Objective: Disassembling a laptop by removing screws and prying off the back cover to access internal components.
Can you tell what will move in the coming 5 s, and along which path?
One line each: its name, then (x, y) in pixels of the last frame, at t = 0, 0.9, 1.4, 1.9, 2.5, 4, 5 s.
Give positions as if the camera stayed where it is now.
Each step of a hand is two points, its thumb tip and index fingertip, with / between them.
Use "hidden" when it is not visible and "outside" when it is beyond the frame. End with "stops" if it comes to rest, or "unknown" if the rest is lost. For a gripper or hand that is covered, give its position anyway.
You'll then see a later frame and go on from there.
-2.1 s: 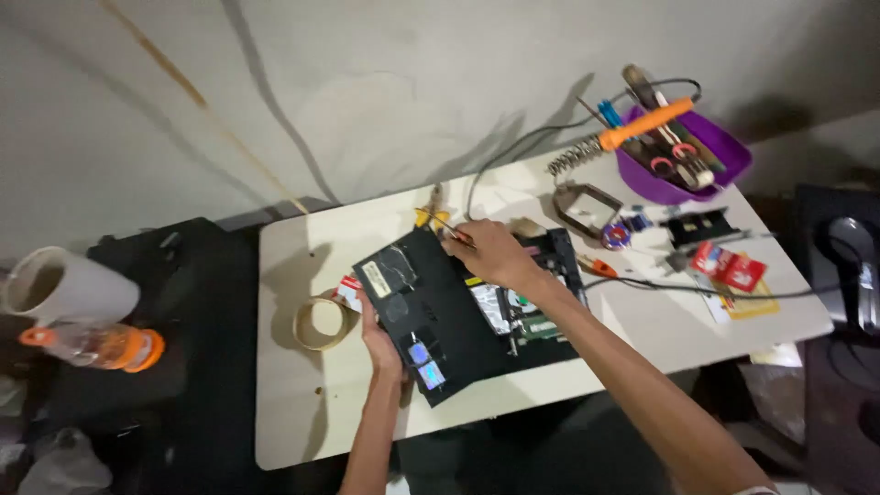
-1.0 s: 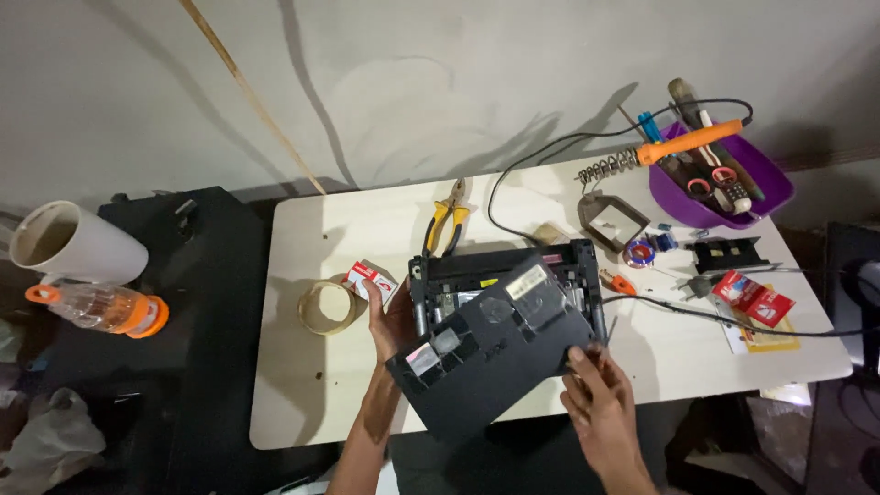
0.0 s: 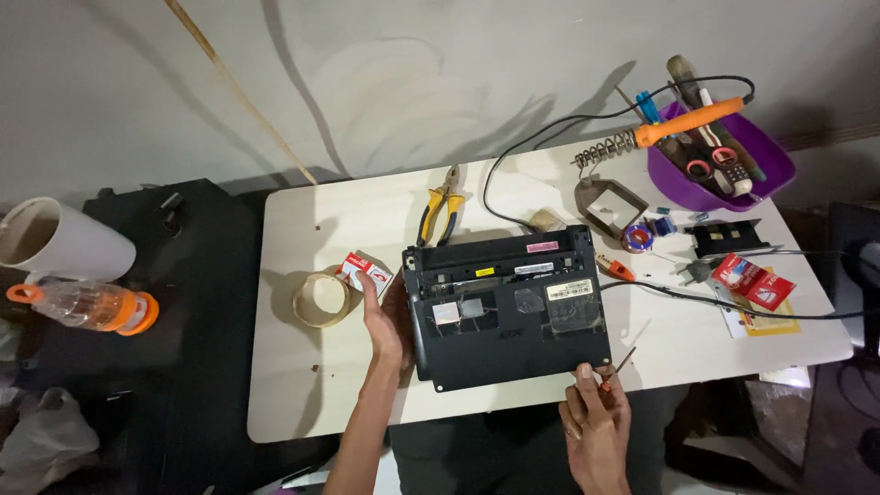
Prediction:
black laptop back cover: (513, 330) (564, 364) (553, 367) (506, 330) (506, 327) (509, 327) (551, 309)
small screwdriver: (613, 375) (657, 413) (651, 408) (607, 372) (604, 369) (603, 370) (636, 364)
left hand: (358, 275)/(417, 258) (359, 274)/(390, 257) (357, 274)/(380, 259) (359, 273)/(415, 261) (358, 277)/(379, 260) (359, 275)/(402, 259) (358, 275)/(413, 258)
right hand: (588, 370)/(589, 378) (634, 400)/(641, 417) (625, 401)/(635, 414) (579, 368)/(586, 387) (575, 365)/(580, 382) (577, 369)/(580, 380) (607, 359)/(621, 371)

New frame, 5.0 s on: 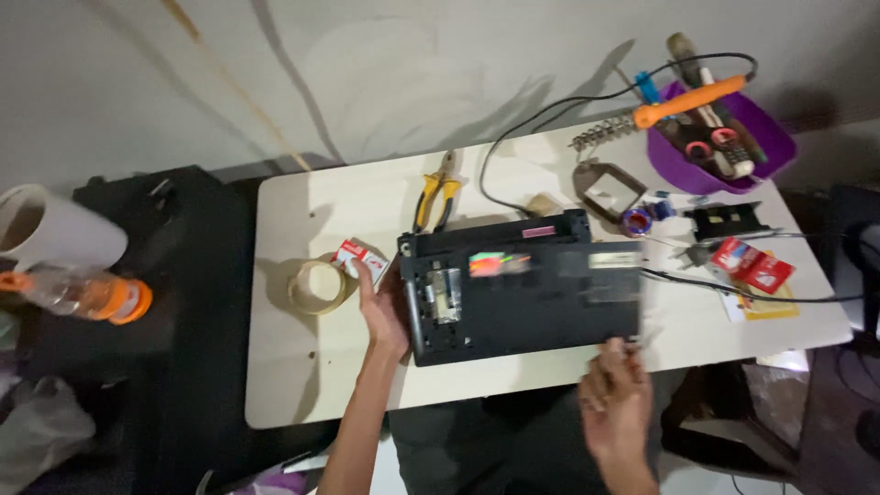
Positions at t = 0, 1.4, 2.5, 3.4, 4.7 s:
black laptop back cover: (550, 296) (570, 290) (507, 301) (499, 305) (559, 255)
small screwdriver: (635, 351) (650, 352) (597, 352) (598, 349) hidden
left hand: (354, 263)/(410, 246) (354, 261)/(392, 246) (357, 262)/(394, 248) (357, 263)/(387, 247) (398, 262)/(421, 254)
right hand: (607, 345)/(620, 357) (630, 342)/(633, 359) (574, 345)/(574, 358) (568, 340)/(572, 361) (628, 305)/(639, 314)

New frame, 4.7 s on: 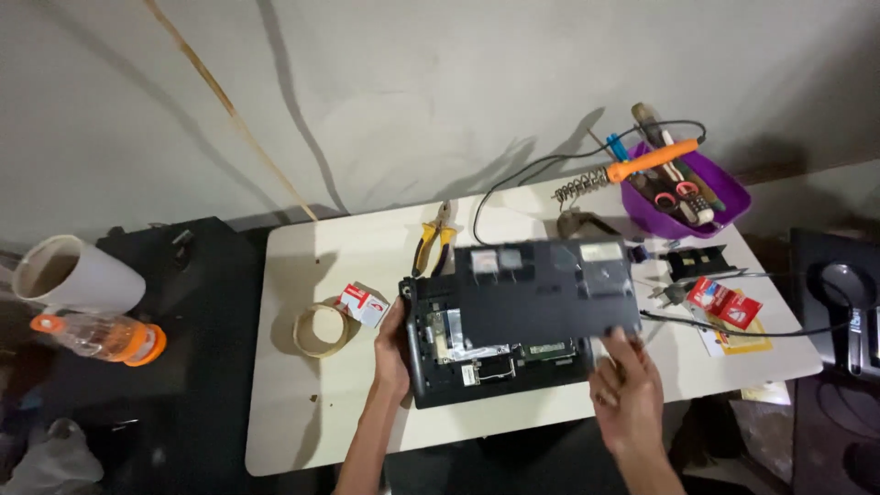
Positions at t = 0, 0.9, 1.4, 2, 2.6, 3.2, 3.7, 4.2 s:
black laptop back cover: (546, 292) (462, 236) stops
black laptop: (496, 338) (482, 363) (479, 361) (482, 368) (480, 374) (468, 376) (476, 358) (474, 361)
small screwdriver: hidden hidden (560, 270) (584, 363) (582, 363) (567, 359) (582, 352) (631, 343)
left hand: (397, 301)/(419, 294) (392, 313)/(391, 310) (385, 326)/(378, 318) (411, 325)/(387, 316) (395, 344)/(380, 325) (389, 363)/(367, 344) (416, 356)/(381, 329) (401, 354)/(377, 329)
right hand: (611, 337)/(621, 345) (512, 232)/(508, 247) (550, 243)/(540, 248) (563, 372)/(572, 361) (562, 372)/(577, 380) (553, 366)/(556, 347) (565, 356)/(569, 340) (613, 332)/(609, 323)

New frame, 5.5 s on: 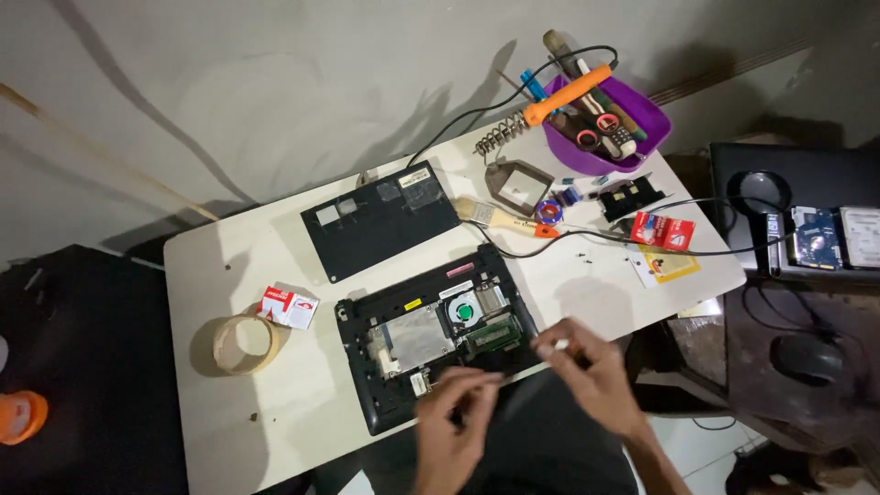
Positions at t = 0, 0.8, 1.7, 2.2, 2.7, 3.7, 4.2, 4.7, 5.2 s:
small screwdriver: (539, 360) (527, 391) (500, 383) (498, 381) (501, 383) (504, 384) (501, 353) (476, 325) (468, 315)
left hand: (492, 386)/(505, 380) (500, 393)/(503, 404) (459, 379)/(463, 381) (455, 378)/(459, 379) (463, 377)/(464, 384) (461, 385)/(464, 394) (459, 361)/(466, 355) (466, 349)/(467, 343) (461, 346)/(464, 340)
right hand: (541, 347)/(533, 346) (514, 397)/(498, 384) (513, 396)/(485, 371) (518, 392)/(489, 372) (517, 397)/(491, 375) (516, 397)/(500, 380) (507, 359)/(498, 352) (470, 337)/(455, 307) (461, 336)/(446, 295)

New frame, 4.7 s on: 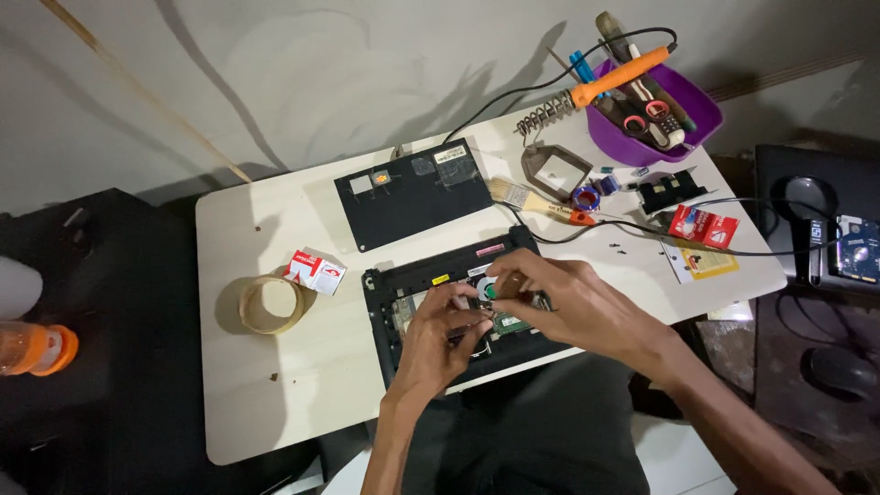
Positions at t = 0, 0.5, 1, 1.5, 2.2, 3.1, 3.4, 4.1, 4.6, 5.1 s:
small screwdriver: (506, 296) (499, 286) (492, 291) (485, 296) (485, 299) (496, 295) (515, 281) (669, 283) (709, 299) (712, 305)
left hand: (488, 325)/(490, 319) (484, 321)/(487, 316) (486, 321)/(489, 308) (483, 320)/(485, 308) (483, 316)/(486, 308) (455, 301)/(466, 284) (475, 320)/(482, 300) (575, 287)/(570, 285) (600, 263)/(598, 247) (598, 246)/(605, 238)
right hand: (499, 308)/(486, 276) (490, 307)/(478, 263) (484, 309)/(470, 268) (481, 313)/(465, 274) (480, 315)/(457, 279) (492, 307)/(470, 268) (512, 299)/(504, 247) (690, 284)/(726, 263) (727, 301)/(762, 284) (734, 309)/(756, 291)

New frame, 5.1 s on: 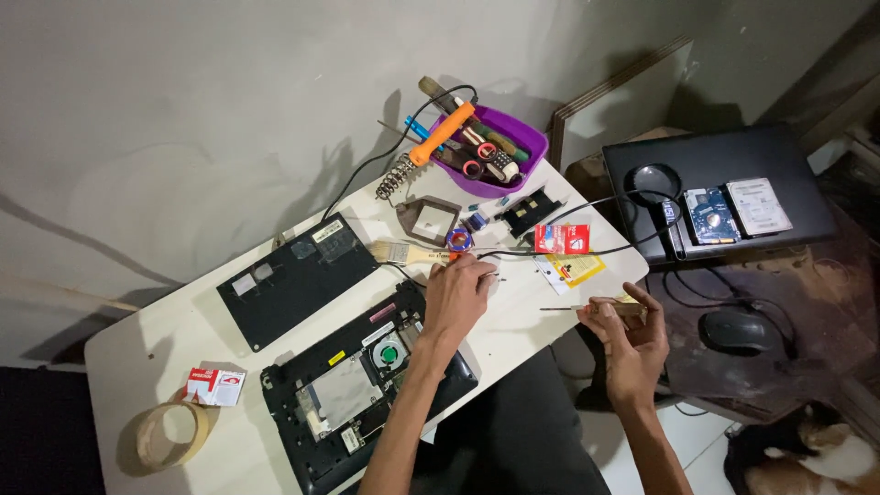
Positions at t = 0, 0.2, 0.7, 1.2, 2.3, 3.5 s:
small screwdriver: (591, 309) (591, 310) (601, 312) (599, 316) (412, 319) (423, 302)
left hand: (488, 279)/(493, 269) (491, 283)/(495, 269) (499, 283)/(495, 267) (490, 275)/(487, 270) (345, 358)/(341, 355) (365, 350)/(360, 377)
right hand: (607, 309)/(623, 286) (607, 310)/(625, 286) (618, 312)/(634, 289) (617, 318)/(632, 291) (422, 308)/(433, 274) (438, 313)/(446, 273)

